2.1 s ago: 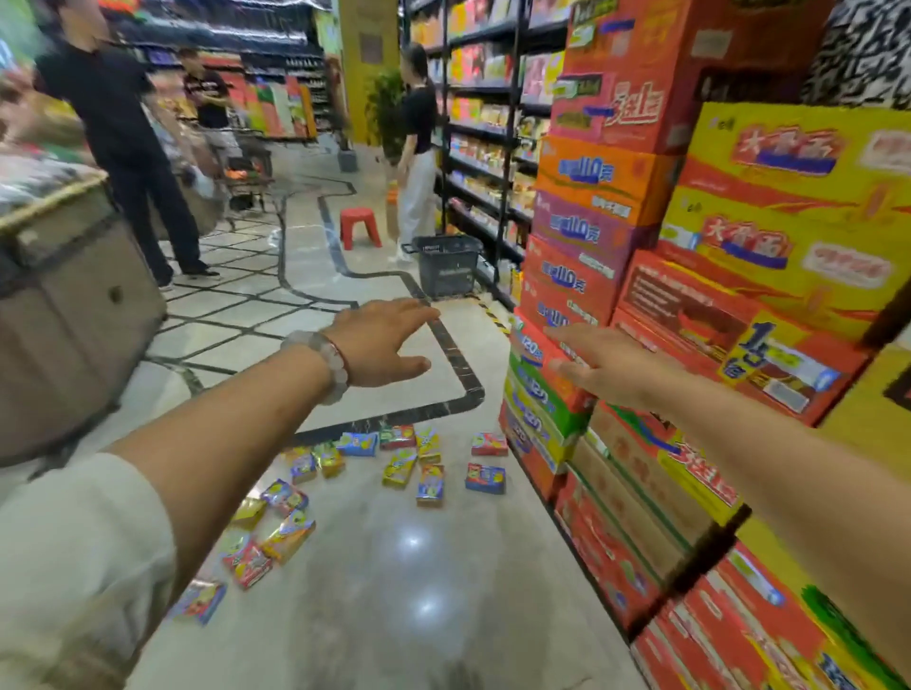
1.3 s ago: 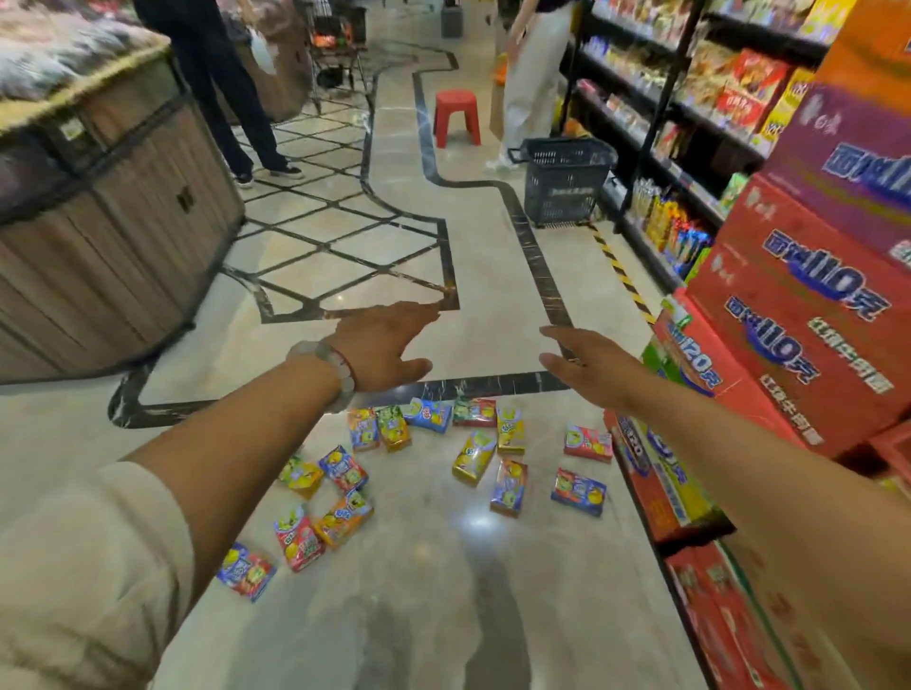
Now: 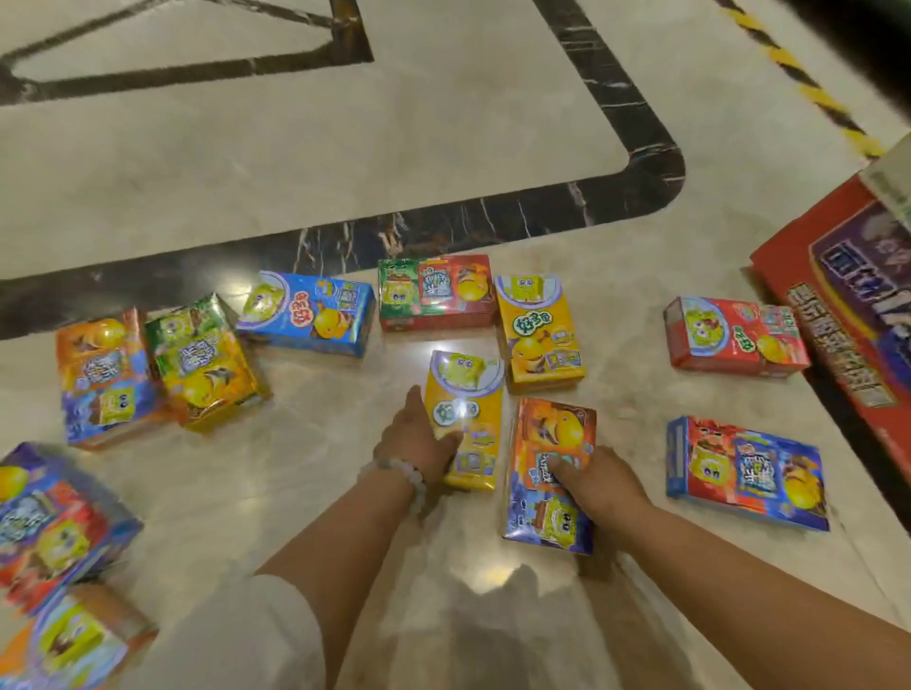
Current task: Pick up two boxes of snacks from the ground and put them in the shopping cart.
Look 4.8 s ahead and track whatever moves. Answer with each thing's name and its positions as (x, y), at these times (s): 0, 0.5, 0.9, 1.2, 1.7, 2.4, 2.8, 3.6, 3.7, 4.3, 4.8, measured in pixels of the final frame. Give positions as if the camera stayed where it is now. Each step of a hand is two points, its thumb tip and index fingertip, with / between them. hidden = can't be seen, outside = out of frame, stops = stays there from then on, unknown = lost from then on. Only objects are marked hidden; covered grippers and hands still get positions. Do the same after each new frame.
yellow SpongeBob snack box: (463, 418) (431, 376) hidden hidden hidden hidden hidden hidden hidden hidden hidden
orange and blue snack box: (551, 474) (526, 427) hidden hidden hidden hidden hidden hidden hidden hidden hidden
left hand: (466, 436)/(425, 404) (430, 396)/(393, 358) unknown
right hand: (543, 456)/(559, 460) (519, 407)/(532, 389) unknown

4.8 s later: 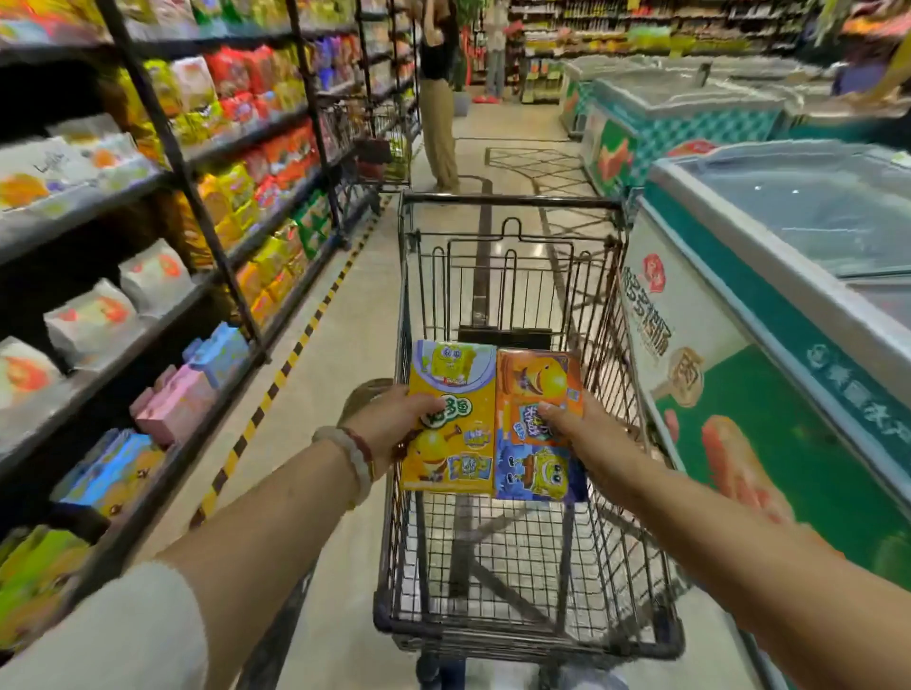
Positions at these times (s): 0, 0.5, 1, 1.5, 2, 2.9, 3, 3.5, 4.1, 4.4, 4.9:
yellow SpongeBob snack box: (450, 418) (458, 465) (441, 502) (432, 489) (435, 445) hidden hidden hidden hidden hidden hidden
orange and blue snack box: (539, 425) (508, 472) (487, 501) (478, 491) (475, 445) hidden hidden hidden hidden hidden hidden
left hand: (442, 396)/(445, 400) (439, 450)/(434, 454) (429, 490)/(420, 486) (452, 484)/(442, 463) (465, 357)/(467, 331) unknown
right hand: (535, 404)/(538, 395) (505, 460)/(516, 461) (484, 485)/(498, 487) (483, 481)/(490, 478) (483, 365)/(485, 346) outside unknown

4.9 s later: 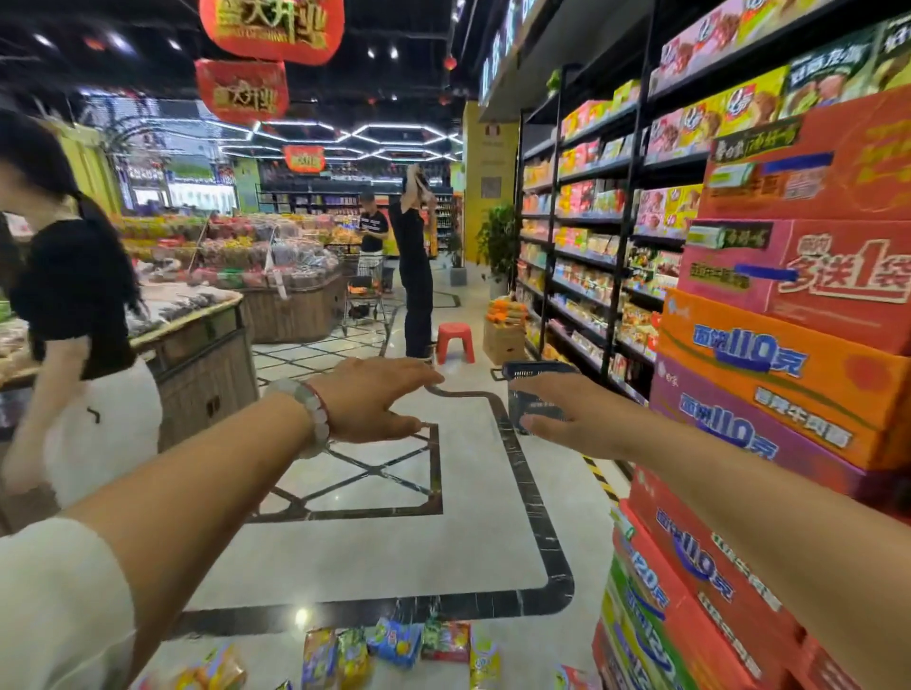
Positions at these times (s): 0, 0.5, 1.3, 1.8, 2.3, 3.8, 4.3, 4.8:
red and green snack box: (446, 640) (446, 640) (446, 640) (449, 637) (452, 651) (547, 299) outside hidden
yellow SpongeBob snack box: (485, 664) (485, 664) (485, 664) (486, 675) (485, 659) (603, 325) outside hidden
left hand: (426, 416)/(449, 368) (429, 396)/(437, 368) (424, 542)/(426, 531) (443, 634)/(445, 613) (459, 635)/(448, 636) (559, 281)/(564, 287) outside unknown
right hand: (517, 415)/(504, 376) (484, 386)/(476, 368) (473, 565)/(478, 558) (479, 662)/(495, 664) (485, 646)/(496, 650) (593, 311)/(638, 309) unknown

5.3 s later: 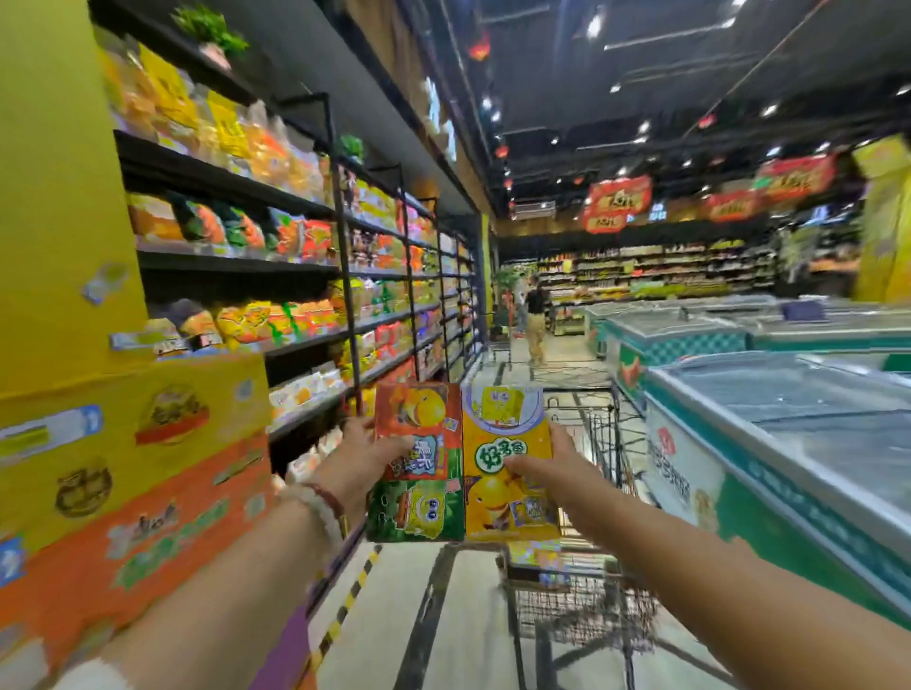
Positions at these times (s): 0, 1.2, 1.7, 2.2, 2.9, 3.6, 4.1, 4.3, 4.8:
red and green snack box: (416, 461) (534, 333) (538, 361) (535, 485) (534, 580) (529, 584) (522, 576) (520, 579) (526, 562)
yellow SpongeBob snack box: (508, 462) (577, 333) (572, 364) (568, 498) (567, 598) (561, 598) (555, 602) (552, 597) (546, 556)
left hand: (429, 429)/(405, 418) (534, 322)/(519, 318) (539, 353)/(525, 354) (533, 489)/(522, 490) (531, 585)/(528, 592) (520, 593)/(513, 594) (528, 596)/(502, 580) (533, 596)/(516, 591) (537, 527)/(528, 523)
right hand: (507, 450)/(526, 416) (573, 332)/(587, 317) (570, 367)/(578, 357) (570, 506)/(580, 503) (560, 597)/(573, 609) (561, 603)/(569, 603) (554, 606)/(565, 607) (553, 603)/(560, 602) (551, 532)/(556, 531)

